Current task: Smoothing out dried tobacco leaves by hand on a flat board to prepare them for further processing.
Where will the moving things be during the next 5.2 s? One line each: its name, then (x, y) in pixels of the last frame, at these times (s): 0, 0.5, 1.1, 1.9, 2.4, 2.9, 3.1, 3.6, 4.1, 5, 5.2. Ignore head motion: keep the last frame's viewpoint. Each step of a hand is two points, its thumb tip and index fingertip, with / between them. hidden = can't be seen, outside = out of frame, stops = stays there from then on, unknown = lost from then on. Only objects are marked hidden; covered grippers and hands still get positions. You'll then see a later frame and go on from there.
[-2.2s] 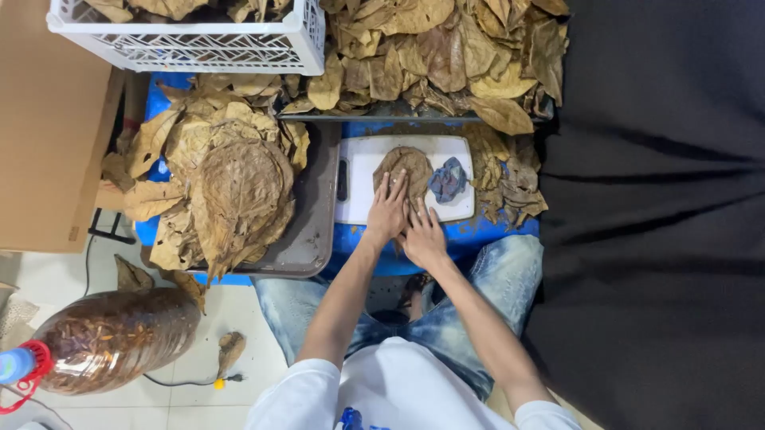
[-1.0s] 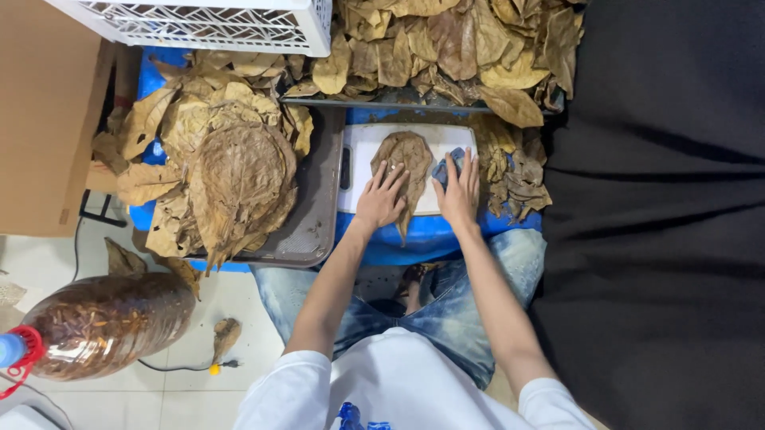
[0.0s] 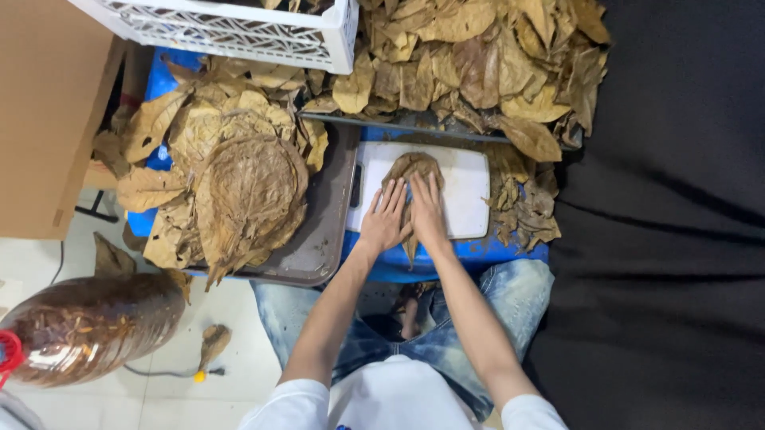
crumpled blue cloth: (417, 190) (416, 169) (410, 219) (414, 186) (411, 217) (412, 178) (414, 176) (409, 214) (400, 173) (412, 217) (413, 198)
right hand: (416, 202)/(411, 177) (414, 181)/(415, 158) (414, 237)/(406, 213) (416, 198)/(408, 175) (419, 231)/(407, 210) (420, 183)/(414, 165) (420, 184)/(414, 166) (418, 227)/(404, 203) (410, 185)/(397, 162) (426, 230)/(407, 205) (423, 210)/(413, 184)

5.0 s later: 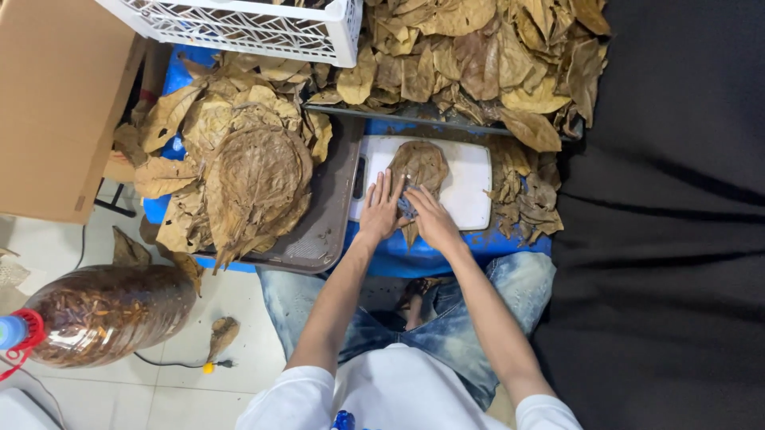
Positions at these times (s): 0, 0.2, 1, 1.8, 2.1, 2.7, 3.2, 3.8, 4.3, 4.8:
crumpled blue cloth: (409, 204) (410, 186) (408, 194) (414, 161) (417, 163) (408, 206) (414, 172) (410, 221) (410, 191) (415, 213)
right hand: (423, 217)/(404, 193) (420, 198)/(411, 172) (415, 211)/(408, 184) (424, 180)/(420, 149) (426, 179)/(423, 153) (418, 221)/(411, 194) (424, 187)/(420, 157) (409, 236)/(414, 211) (420, 205)/(416, 178) (427, 230)/(418, 202)

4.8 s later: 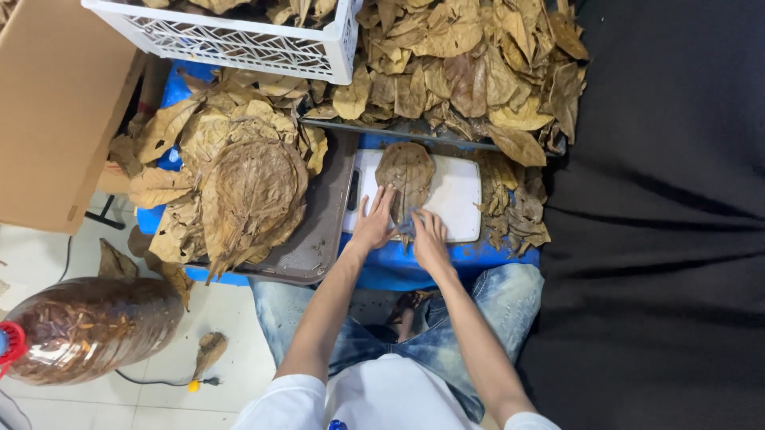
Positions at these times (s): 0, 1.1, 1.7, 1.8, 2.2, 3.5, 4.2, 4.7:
crumpled blue cloth: (408, 225) (397, 212) (396, 185) (392, 176) (395, 184) (405, 200) (408, 195) (406, 212)
left hand: (398, 230)/(391, 189) (395, 228)/(386, 191) (403, 234)/(388, 190) (405, 234)/(389, 190) (404, 232)/(394, 193) (404, 234)/(395, 196) (407, 245)/(398, 196) (408, 244)/(398, 198)
right hand: (419, 241)/(411, 214) (395, 228)/(393, 198) (402, 195)/(395, 169) (399, 186)/(395, 159) (401, 197)/(401, 172) (404, 214)/(404, 193) (413, 208)/(407, 185) (414, 226)/(409, 200)

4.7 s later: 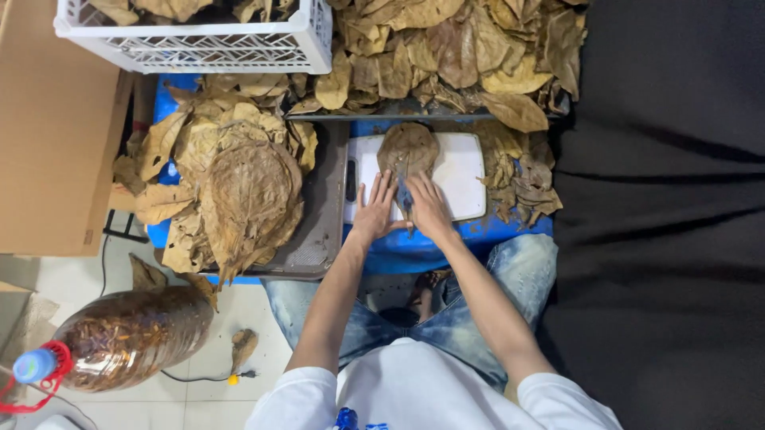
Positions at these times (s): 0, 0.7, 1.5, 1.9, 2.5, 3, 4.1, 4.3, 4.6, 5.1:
crumpled blue cloth: (405, 195) (414, 206) (398, 182) (407, 221) (399, 181) (410, 227) (402, 173) (408, 159) (419, 162) (408, 191)
brown tobacco leaf: (406, 162) (399, 164) (394, 159) (405, 172) (393, 166) (397, 170) (399, 181) (399, 181) (404, 185) (412, 193)
left hand: (411, 227)/(396, 181) (412, 220)/(394, 182) (412, 220)/(388, 179) (414, 239)/(400, 188) (411, 225)/(393, 189) (393, 212)/(392, 185) (411, 226)/(390, 186) (412, 223)/(390, 184) (412, 226)/(394, 184) (406, 214)/(398, 191)
right hand: (415, 208)/(406, 181) (417, 217)/(415, 197) (404, 196)/(396, 174) (414, 234)/(411, 214) (408, 184)/(405, 173) (418, 239)/(419, 223) (405, 183)/(397, 157) (408, 170)/(400, 144) (416, 175)/(418, 153) (412, 209)/(403, 181)

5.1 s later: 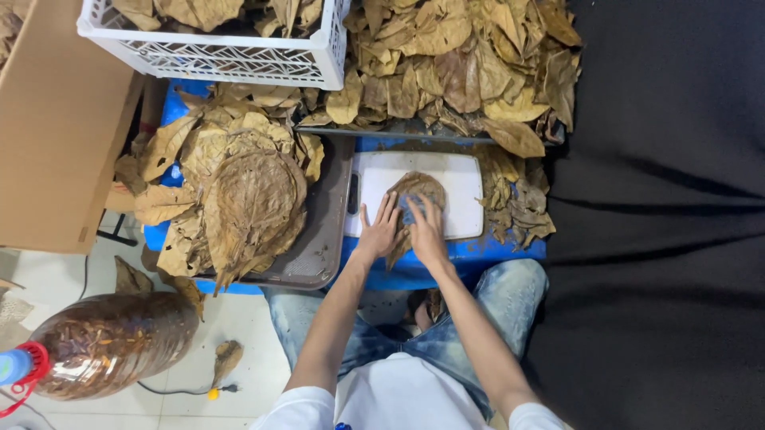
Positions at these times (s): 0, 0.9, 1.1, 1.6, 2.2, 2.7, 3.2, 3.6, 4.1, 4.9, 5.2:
crumpled blue cloth: (410, 208) (421, 192) (403, 213) (411, 171) (403, 221) (410, 169) (402, 218) (399, 191) (407, 175) (412, 181) (411, 184)
right hand: (412, 225)/(406, 198) (422, 205)/(416, 181) (405, 229)/(396, 201) (407, 189)/(401, 160) (407, 235)/(398, 211) (409, 187)/(402, 161) (405, 230)/(394, 211) (401, 204)/(392, 182) (412, 188)/(404, 164) (411, 194)/(408, 171) (412, 201)/(408, 174)

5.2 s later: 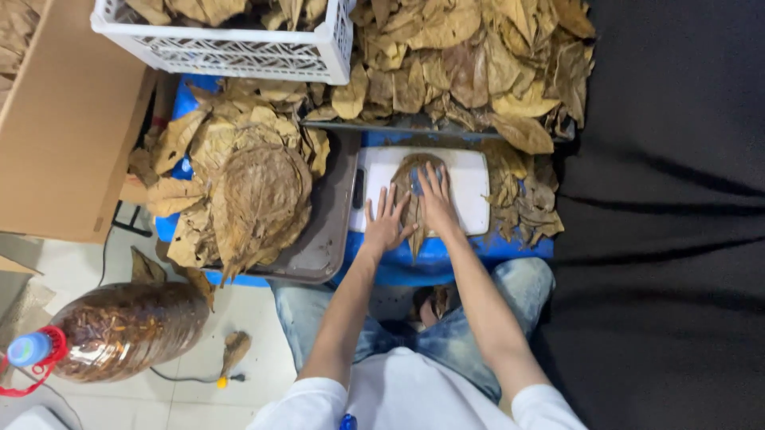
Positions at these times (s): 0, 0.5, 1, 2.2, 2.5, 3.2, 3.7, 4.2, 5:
crumpled blue cloth: (422, 180) (423, 208) (428, 172) (426, 173) (426, 200) (443, 176) (450, 169) (424, 192) (470, 201)
left hand: (417, 224)/(408, 194) (420, 234)/(410, 195) (422, 238)/(408, 196) (423, 242)/(408, 195) stops
right hand: (422, 198)/(418, 171) (424, 225)/(418, 199) (425, 189)/(425, 164) (425, 186)/(423, 166) (427, 217)/(420, 194) (441, 186)/(437, 166) (448, 176)/(453, 154) (420, 204)/(418, 180) (466, 212)/(474, 189)

